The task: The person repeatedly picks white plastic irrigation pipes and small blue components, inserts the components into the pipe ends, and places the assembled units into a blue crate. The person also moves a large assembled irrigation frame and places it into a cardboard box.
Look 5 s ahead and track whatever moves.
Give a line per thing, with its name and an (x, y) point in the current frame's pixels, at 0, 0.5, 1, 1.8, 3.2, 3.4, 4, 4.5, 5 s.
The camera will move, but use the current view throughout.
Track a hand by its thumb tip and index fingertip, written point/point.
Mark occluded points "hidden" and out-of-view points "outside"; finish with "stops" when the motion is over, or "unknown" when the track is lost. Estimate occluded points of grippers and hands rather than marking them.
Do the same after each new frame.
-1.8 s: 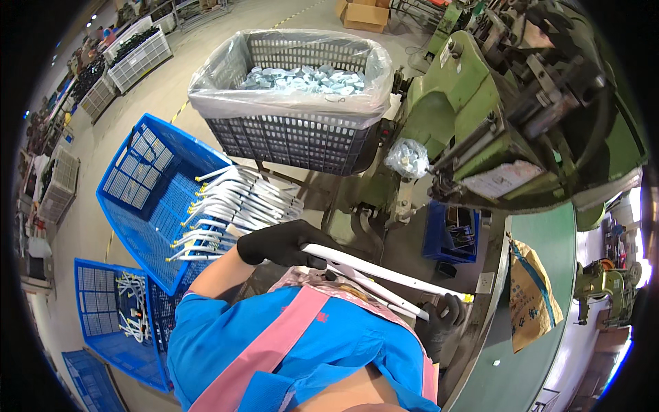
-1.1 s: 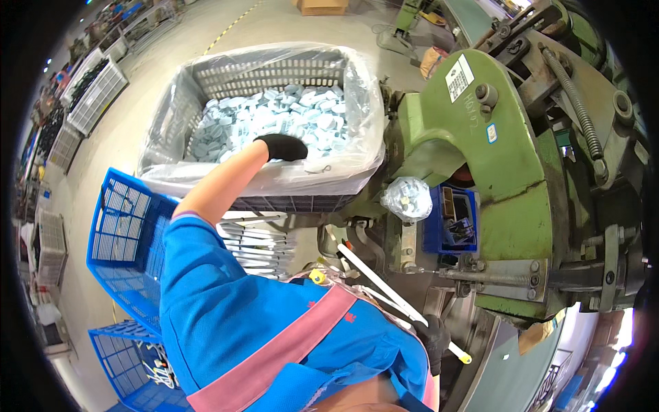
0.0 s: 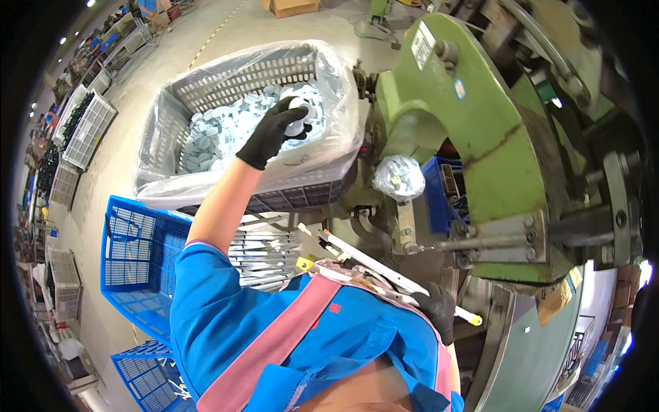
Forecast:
white tubular folding frame with yellow tips: (379, 274) (415, 289) (428, 298) (423, 286) (405, 255) (405, 253) (402, 255) (402, 259) (411, 253)
light blue plastic hinge cover: (300, 107) (407, 245) (419, 246) stops
left hand: (305, 111)/(310, 105) (411, 250)/(417, 234) (407, 251)/(421, 240) (400, 248)/(400, 237) (345, 227)/(341, 214) (347, 223)/(344, 212) (345, 232)/(341, 220) (342, 234)/(343, 226) (342, 239)/(339, 233)
right hand: (413, 303)/(414, 297) (450, 302)/(449, 297) (465, 305)/(464, 299) (458, 287)/(455, 284) (450, 259)/(445, 251) (450, 256)/(443, 249) (444, 258)/(439, 247) (453, 274)/(450, 263) (450, 255)/(448, 244)

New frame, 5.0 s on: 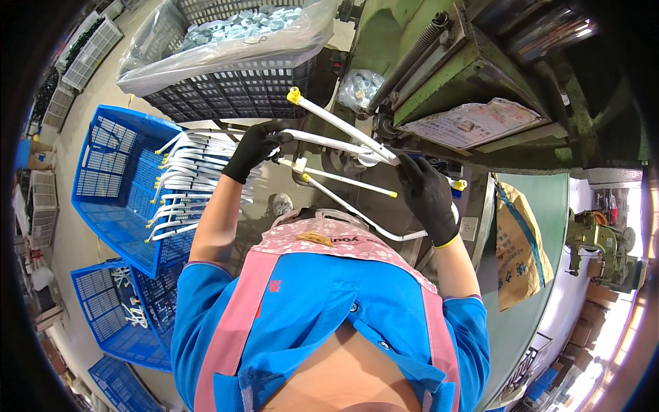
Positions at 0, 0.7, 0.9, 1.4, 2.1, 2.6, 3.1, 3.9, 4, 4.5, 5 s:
white tubular folding frame with yellow tips: (358, 163) (362, 163) (360, 163) (366, 162) (373, 164) (378, 163) (357, 162) (357, 161) (359, 161) (359, 173) (361, 205)
light blue plastic hinge cover: hidden hidden hidden (317, 198) (360, 153) (372, 151) (370, 158) (375, 158) (374, 159) (352, 168) hidden
left hand: (290, 137)/(289, 133) (290, 139)/(290, 134) (289, 137)/(289, 131) (318, 187)/(326, 175) (365, 170)/(359, 136) (371, 167)/(371, 143) (312, 144)/(323, 127) (319, 135)/(325, 127) (319, 135)/(326, 126) (326, 173)/(342, 142) (324, 192)/(330, 176)
right hand: (401, 172)/(400, 159) (392, 190)/(395, 163) (386, 199)/(392, 166) (386, 193)/(416, 156) (386, 180)/(405, 152) (391, 181)/(404, 156) (400, 174)/(408, 164) (402, 174)/(413, 167) (403, 174)/(413, 169) (397, 194)/(407, 184) (389, 258)/(386, 251)

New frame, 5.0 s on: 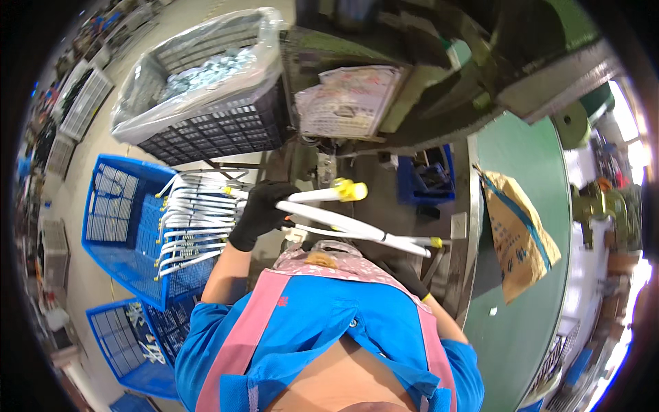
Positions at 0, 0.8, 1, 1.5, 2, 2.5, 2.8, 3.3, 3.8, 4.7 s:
white tubular folding frame with yellow tips: (335, 218) (311, 220) (305, 215) (313, 213) (298, 206) (296, 202) (300, 208) (295, 206) (314, 198) (337, 203)
light blue plastic hinge cover: hidden hidden hidden hidden hidden hidden hidden (227, 53) (290, 207) (328, 171)
left hand: (293, 210)/(296, 194) (195, 153)/(195, 149) (209, 93)/(208, 90) (247, 109)/(253, 109) (250, 76)/(252, 79) (260, 98)/(261, 100) (252, 103)/(258, 104) (239, 61)/(241, 56) (286, 209)/(308, 205) (324, 177)/(321, 159)
right hand: (375, 268)/(373, 261) (359, 237)/(362, 224) (348, 235)/(354, 220) (348, 253)/(352, 242) (333, 243)/(339, 231) (329, 237)/(335, 224) (331, 244)/(337, 233) (331, 231)/(335, 223) (347, 217)/(349, 202) (372, 212)/(366, 191)

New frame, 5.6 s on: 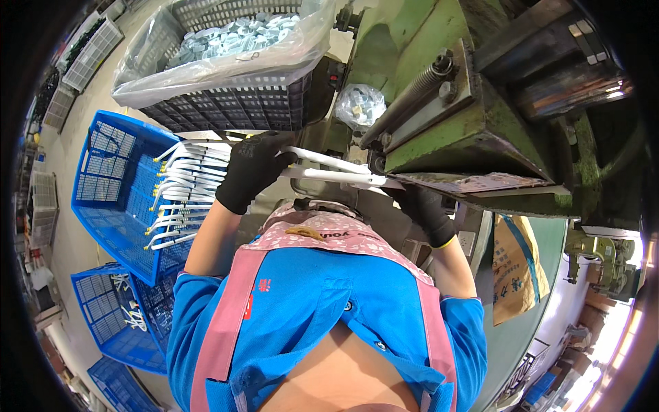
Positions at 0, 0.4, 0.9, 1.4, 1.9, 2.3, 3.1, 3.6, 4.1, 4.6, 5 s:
white tubular folding frame with yellow tips: (350, 173) (345, 177) (345, 173) (346, 174) (348, 176) (343, 175) (370, 184) (350, 178) (354, 177) (353, 176) (354, 200)
light blue plastic hinge cover: hidden (340, 202) (341, 184) (339, 194) (335, 192) (338, 193) (340, 195) (342, 196) (335, 193) (332, 195) (312, 217)
light blue plastic hinge cover: hidden hidden hidden hidden hidden (345, 232) (367, 169) (360, 169) (368, 169) (369, 171) (386, 189)
left hand: (293, 156)/(292, 142) (293, 151)/(291, 141) (293, 146)/(291, 140) (292, 148)/(290, 136) (300, 160)/(296, 147) (351, 238)/(357, 224) (374, 179)/(363, 155) (309, 159)/(309, 131) (309, 143)/(308, 136) (307, 144)/(308, 140) (320, 141)/(319, 117)
right hand: (387, 190)/(389, 175) (400, 184)/(394, 175) (395, 186)/(391, 169) (397, 191)/(391, 178) (390, 200)/(395, 182) (389, 196)/(396, 175) (382, 193)/(396, 181) (389, 193)/(398, 179) (397, 192)/(402, 176) (396, 189)/(405, 179) (411, 206)/(416, 176)

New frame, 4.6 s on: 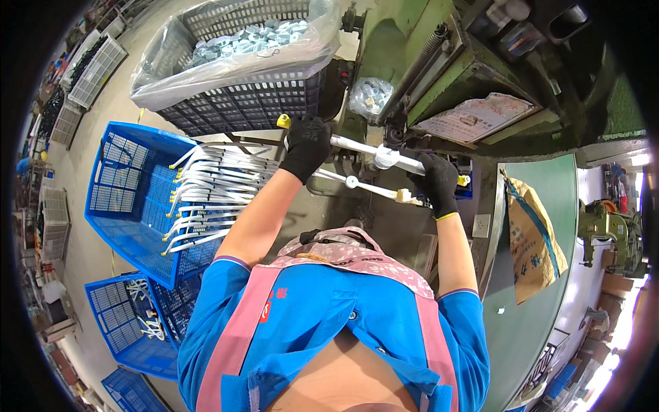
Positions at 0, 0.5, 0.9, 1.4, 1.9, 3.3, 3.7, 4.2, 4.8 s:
white tubular folding frame with yellow tips: (371, 163) (375, 182) (323, 249) (237, 357) outside outside outside outside outside
light blue plastic hinge cover: (352, 182) (335, 203) (288, 290) (240, 380) outside hidden hidden hidden hidden
light blue plastic hinge cover: (385, 157) (404, 168) (351, 227) (252, 341) outside outside outside outside outside
left hand: (325, 136)/(326, 131) (341, 124)/(339, 102) (279, 216)/(279, 215) (312, 337)/(268, 350) outside outside outside outside outside
right hand: (412, 173)/(419, 162) (428, 185)/(429, 157) (359, 242)/(359, 235) (272, 347)/(276, 341) outside outside outside outside outside

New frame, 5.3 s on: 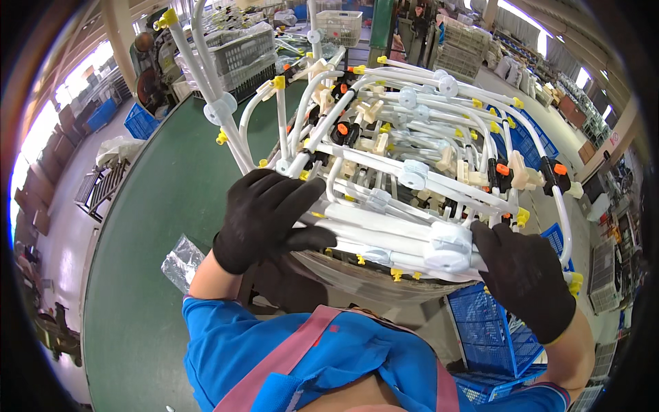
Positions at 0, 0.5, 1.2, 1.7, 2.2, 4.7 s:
white tubular folding frame with yellow tips: (427, 196) (407, 196) (414, 200) (465, 217) (426, 226) (461, 297)
light blue plastic hinge cover: (446, 84) (414, 104) (420, 94) (479, 100) (431, 128) hidden
light blue plastic hinge cover: (449, 247) (415, 243) (414, 248) (462, 261) (421, 272) (415, 323)
left hand: (328, 243)/(321, 181) (289, 228)/(294, 183) (328, 257)/(338, 228) (348, 273)/(358, 244) (308, 282)/(322, 254) (354, 211)/(392, 202)
right hand: (490, 255)/(483, 232) (450, 257)/(441, 231) (464, 258)/(464, 245) (539, 260)/(553, 239) (523, 266)/(510, 246) (603, 210)/(632, 124)

